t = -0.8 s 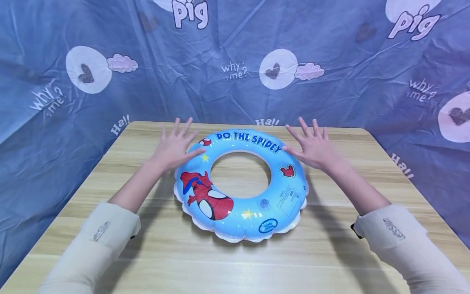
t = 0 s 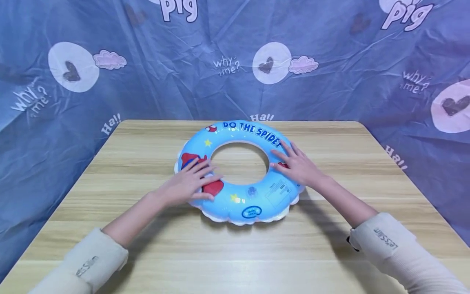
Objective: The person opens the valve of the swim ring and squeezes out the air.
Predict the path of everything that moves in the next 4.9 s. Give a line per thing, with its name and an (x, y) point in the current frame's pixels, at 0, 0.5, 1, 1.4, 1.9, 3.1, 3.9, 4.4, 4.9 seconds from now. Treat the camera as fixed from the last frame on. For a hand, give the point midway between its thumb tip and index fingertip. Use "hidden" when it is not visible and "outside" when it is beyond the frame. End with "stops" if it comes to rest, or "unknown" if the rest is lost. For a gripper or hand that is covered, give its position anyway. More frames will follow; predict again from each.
left hand: (222, 189) (224, 182) (239, 194) (239, 194) (237, 199) (237, 190) (222, 140) unknown

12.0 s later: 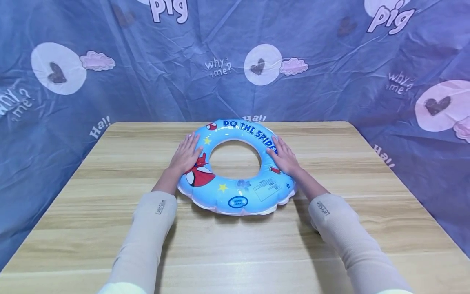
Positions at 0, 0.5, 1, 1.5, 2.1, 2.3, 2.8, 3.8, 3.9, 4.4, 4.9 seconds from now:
blue Spider-Man swim ring: (236, 167) (237, 167) (237, 167) (236, 168) (240, 175) (241, 177) (240, 172) (239, 171) (240, 171) (240, 171) hidden
left hand: (203, 140) (203, 140) (204, 141) (202, 138) (211, 153) (213, 145) stops

